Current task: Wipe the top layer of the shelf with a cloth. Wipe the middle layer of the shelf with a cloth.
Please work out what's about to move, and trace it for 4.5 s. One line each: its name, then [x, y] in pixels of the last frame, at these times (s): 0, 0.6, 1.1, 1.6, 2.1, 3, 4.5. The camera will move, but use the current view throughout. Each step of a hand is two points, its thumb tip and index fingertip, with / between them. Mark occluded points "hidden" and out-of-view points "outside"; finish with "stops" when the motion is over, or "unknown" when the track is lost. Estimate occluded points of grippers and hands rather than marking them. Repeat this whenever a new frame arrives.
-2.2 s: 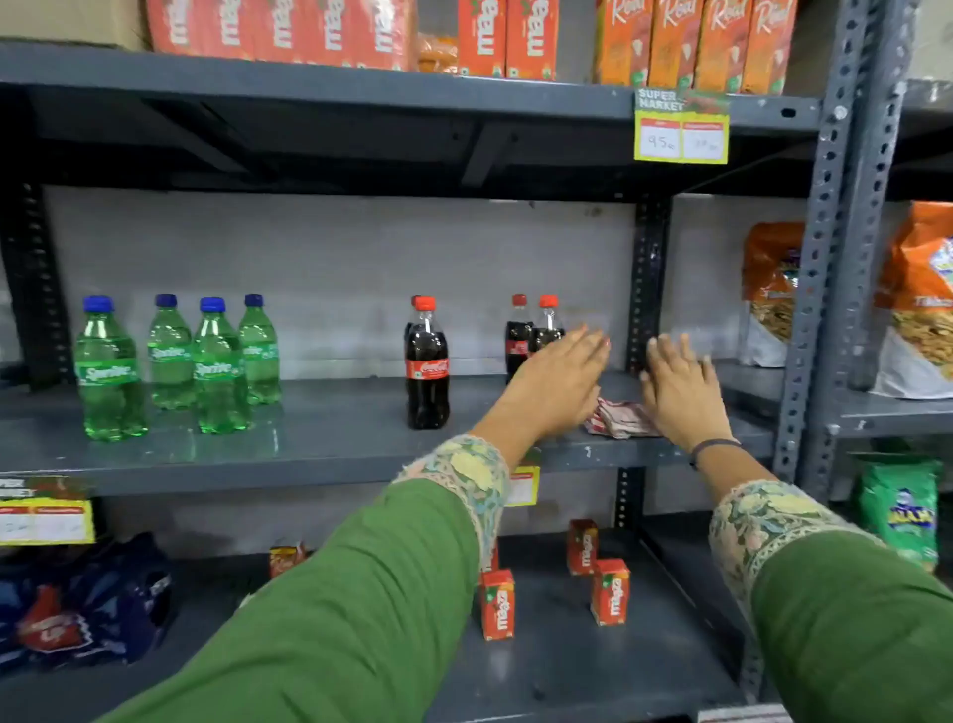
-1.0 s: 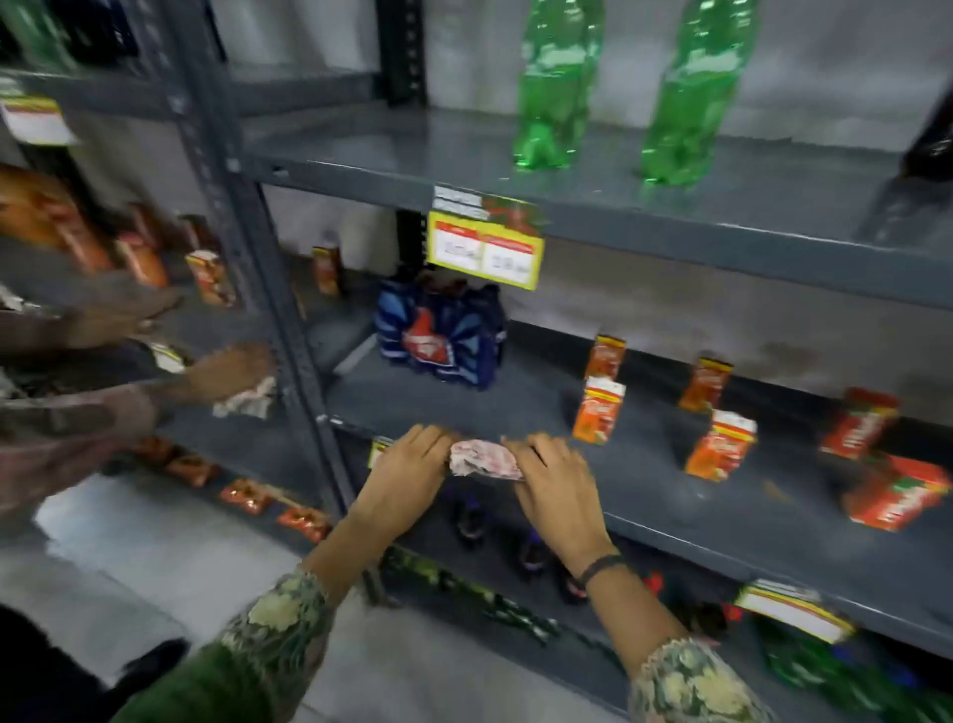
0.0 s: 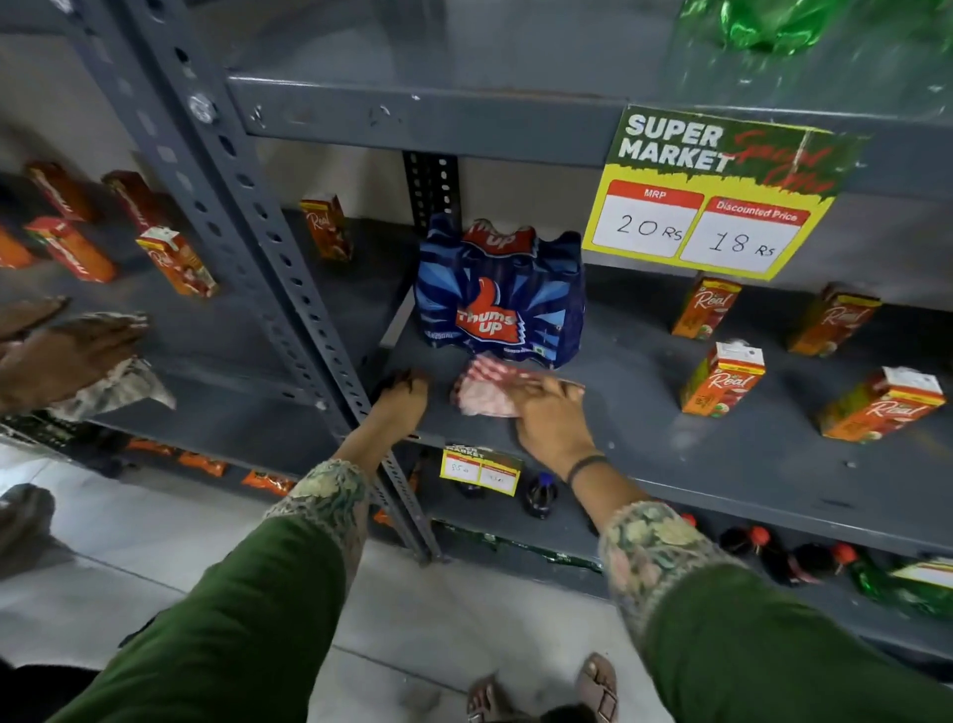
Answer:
red and white checked cloth: [499, 388] [563, 475] [650, 501] [659, 492] [830, 552] [865, 537] outside
left hand: [422, 375]/[416, 380] [492, 412]/[476, 379] [561, 426]/[544, 386] [558, 429]/[544, 388] [683, 461]/[652, 416] [694, 459]/[661, 415] outside
right hand: [529, 414]/[500, 373] [601, 503]/[562, 456] [690, 535]/[641, 486] [675, 533]/[641, 483] [847, 581]/[782, 519] [877, 567]/[813, 513] outside

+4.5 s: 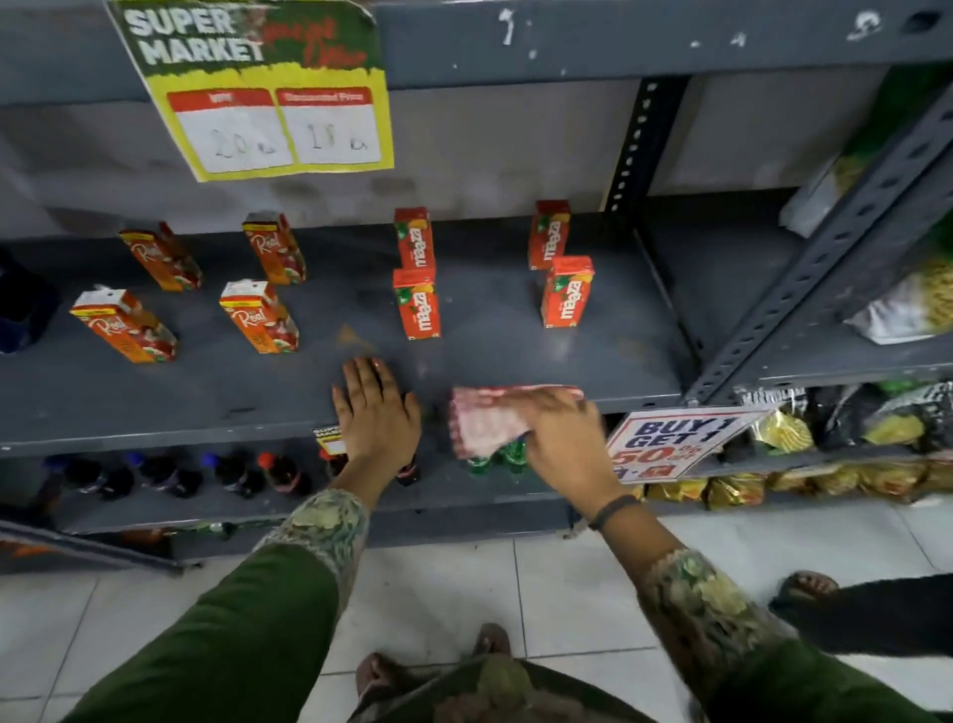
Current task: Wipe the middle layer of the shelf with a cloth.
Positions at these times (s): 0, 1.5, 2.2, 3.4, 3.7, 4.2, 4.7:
red and white checked cloth: [503, 417] [618, 268] [598, 364] [488, 349] [503, 358] [434, 385] [364, 338]
left hand: [408, 393]/[372, 359] [407, 393]/[378, 356] [407, 393]/[375, 359] [311, 394]/[279, 366] [309, 394]/[278, 366] [187, 394]/[155, 365] [193, 397]/[168, 365]
right hand: [540, 432]/[501, 393] [622, 296]/[617, 280] [582, 400]/[590, 349] [506, 380]/[476, 327] [498, 383]/[485, 331] [415, 412]/[428, 353] [355, 356]/[361, 312]

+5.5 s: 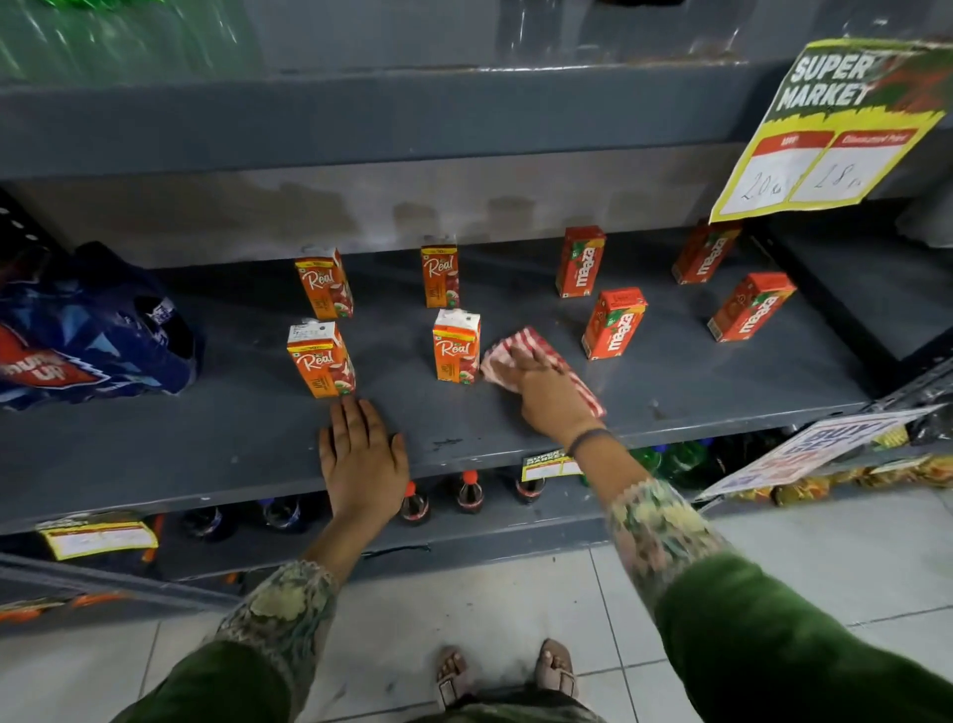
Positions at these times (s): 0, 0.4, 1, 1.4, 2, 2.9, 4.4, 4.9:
red and white checked cloth: [536, 367] [530, 342] [568, 392] [598, 405] [531, 429] [390, 313] [386, 406] [184, 451]
left hand: [395, 431]/[358, 396] [396, 431]/[359, 398] [467, 376]/[442, 314] [469, 361]/[447, 324] [327, 443]/[313, 418] [240, 466]/[199, 442] [170, 484]/[131, 450] [58, 484]/[29, 446]
right hand: [537, 386]/[490, 349] [539, 364]/[513, 316] [571, 424]/[542, 367] [597, 439]/[577, 376] [519, 449]/[521, 390] [399, 351]/[397, 311] [400, 457]/[408, 400] [208, 491]/[195, 427]

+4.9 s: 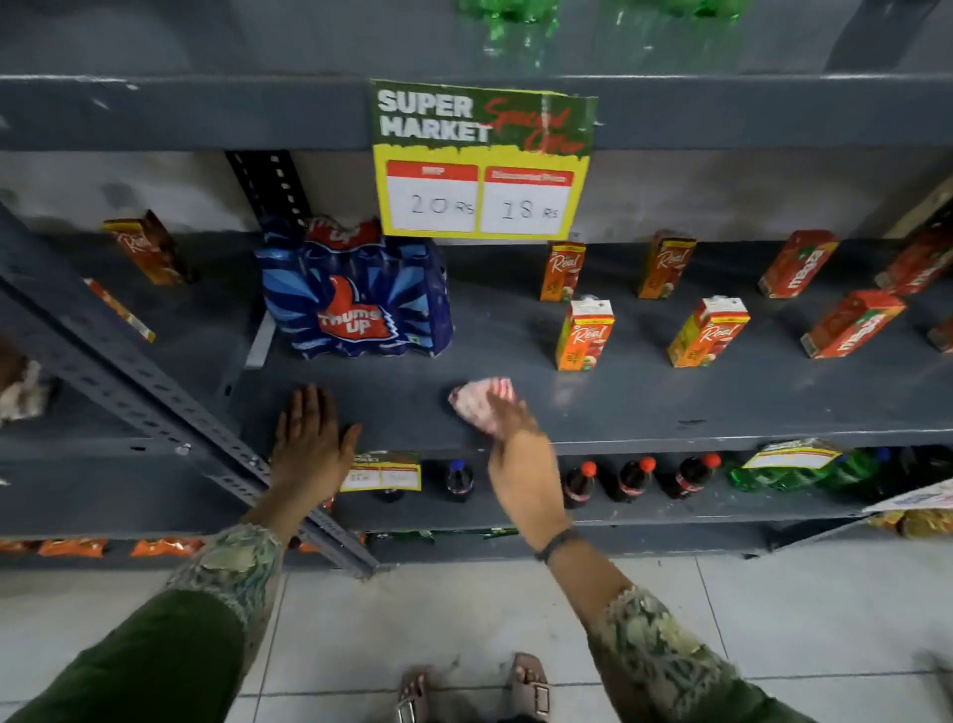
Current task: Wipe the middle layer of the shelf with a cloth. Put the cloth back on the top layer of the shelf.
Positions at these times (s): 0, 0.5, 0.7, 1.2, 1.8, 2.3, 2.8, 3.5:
red and white checked cloth: [485, 404] [504, 351] [467, 408] [449, 408] [373, 451] [376, 455] [610, 483] outside
left hand: [351, 425]/[321, 390] [351, 421]/[324, 387] [353, 422]/[324, 387] [329, 430]/[311, 395] [311, 425]/[306, 396] [324, 434]/[317, 401] [573, 509]/[541, 458] outside
right hand: [507, 440]/[493, 384] [491, 372]/[480, 328] [451, 431]/[439, 379] [451, 438]/[426, 382] [412, 456]/[361, 429] [401, 472]/[383, 435] [647, 475]/[659, 449] outside

